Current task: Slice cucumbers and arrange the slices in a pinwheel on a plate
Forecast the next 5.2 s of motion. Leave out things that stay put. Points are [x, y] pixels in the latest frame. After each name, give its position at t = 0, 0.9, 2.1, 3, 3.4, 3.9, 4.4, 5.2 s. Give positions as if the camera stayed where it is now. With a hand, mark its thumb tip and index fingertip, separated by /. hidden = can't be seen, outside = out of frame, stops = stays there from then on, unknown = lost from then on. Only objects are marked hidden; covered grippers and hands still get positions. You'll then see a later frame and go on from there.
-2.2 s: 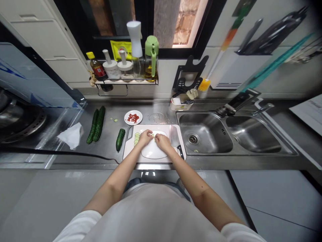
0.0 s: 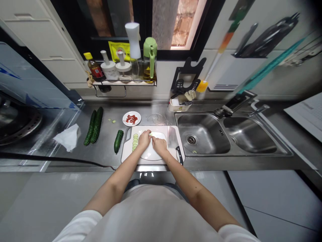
thin cucumber slice: [134, 149] [134, 149] [134, 152] [147, 147] [147, 146] [147, 145] [148, 145] [151, 141]
left hand: [150, 136]/[151, 133] [148, 136]/[150, 132] [135, 153]/[131, 153] [149, 148]/[147, 148] [147, 145]/[147, 147] [147, 146]/[146, 143] [149, 145]/[148, 139] [152, 141]/[149, 138]
right hand: [153, 140]/[153, 139] [154, 140]/[154, 139] [157, 148]/[156, 147] [150, 148]/[148, 149] [151, 145]/[149, 147] [149, 146]/[148, 148] [150, 145]/[150, 146] [153, 141]/[153, 142]

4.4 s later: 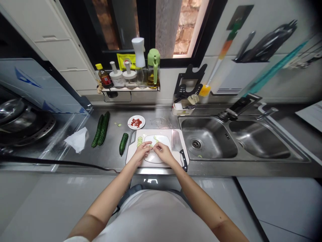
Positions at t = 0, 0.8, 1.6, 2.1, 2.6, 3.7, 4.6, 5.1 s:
thin cucumber slice: [152, 147] [155, 144] [155, 139] stops
left hand: [153, 147]/[152, 142] [156, 144]/[152, 141] [154, 141]/[153, 139] [153, 141]/[153, 139] [153, 140]/[153, 138] [154, 144]/[157, 140] stops
right hand: [154, 147]/[154, 149] [157, 144]/[157, 145] [159, 139]/[158, 138] [160, 138]/[157, 138] [159, 137]/[157, 137] [160, 138]/[158, 137] [161, 138]/[161, 137] [162, 137]/[162, 137]

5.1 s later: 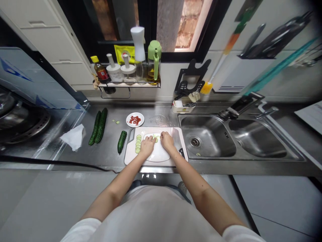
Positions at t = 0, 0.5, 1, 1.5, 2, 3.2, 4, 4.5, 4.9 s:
thin cucumber slice: [137, 151] [137, 151] [137, 151] [137, 151] [137, 151] [137, 151] [137, 150] [149, 149] [151, 147]
left hand: [152, 143]/[156, 139] [152, 142]/[156, 138] [151, 142]/[155, 138] [151, 142]/[154, 139] [152, 142]/[154, 139] [135, 151]/[134, 149] [138, 149]/[136, 148] [149, 146]/[146, 144] [150, 144]/[148, 142]
right hand: [162, 136]/[161, 135] [162, 136]/[161, 137] [165, 142]/[163, 142] [158, 140]/[156, 138] [158, 141]/[156, 139] [161, 152]/[159, 152] [162, 153]/[160, 151] [154, 144]/[152, 142] [155, 144]/[154, 145]

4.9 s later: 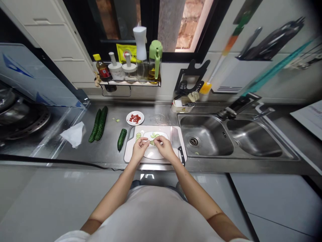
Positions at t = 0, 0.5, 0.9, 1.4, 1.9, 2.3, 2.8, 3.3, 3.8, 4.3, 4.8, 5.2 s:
thin cucumber slice: [152, 143] [156, 143] [159, 144] [163, 144] stops
left hand: [151, 141]/[148, 140] [157, 140]/[155, 137] [161, 143]/[158, 137] [163, 145]/[163, 141] stops
right hand: [155, 141]/[154, 142] [159, 141]/[157, 143] [163, 144]/[161, 145] [166, 145]/[165, 146] stops

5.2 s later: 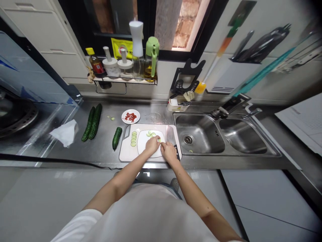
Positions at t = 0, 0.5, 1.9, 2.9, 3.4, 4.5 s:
thin cucumber slice: [133, 144] [133, 144] [133, 142] [148, 141] [148, 141] [154, 140]
left hand: [159, 142]/[160, 139] [156, 143]/[156, 139] [133, 141]/[131, 141] [144, 137]/[147, 142] [146, 141]/[146, 137] [153, 141]/[149, 138]
right hand: [162, 146]/[162, 145] [164, 145]/[163, 143] [162, 146]/[160, 145] [150, 137]/[150, 139] [150, 140]/[151, 140] [155, 139]/[156, 140]

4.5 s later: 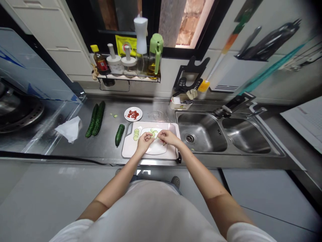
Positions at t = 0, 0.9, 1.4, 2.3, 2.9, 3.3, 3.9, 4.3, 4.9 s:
thin cucumber slice: [156, 138] [162, 138] stops
left hand: [155, 138]/[152, 136] [160, 140]/[160, 140] [161, 141]/[163, 140] [159, 143]/[163, 141] [159, 139]/[160, 138] [162, 138]/[162, 137] [160, 138]/[161, 137] [159, 142]/[161, 141] [158, 143]/[161, 142]
right hand: [157, 137]/[159, 137] [165, 138]/[165, 138] [165, 137]/[165, 136] [165, 142]/[164, 142] [165, 142]/[164, 141] [164, 143]/[164, 143] [162, 143]/[162, 143] [167, 138]/[168, 138] [167, 139]/[168, 138]

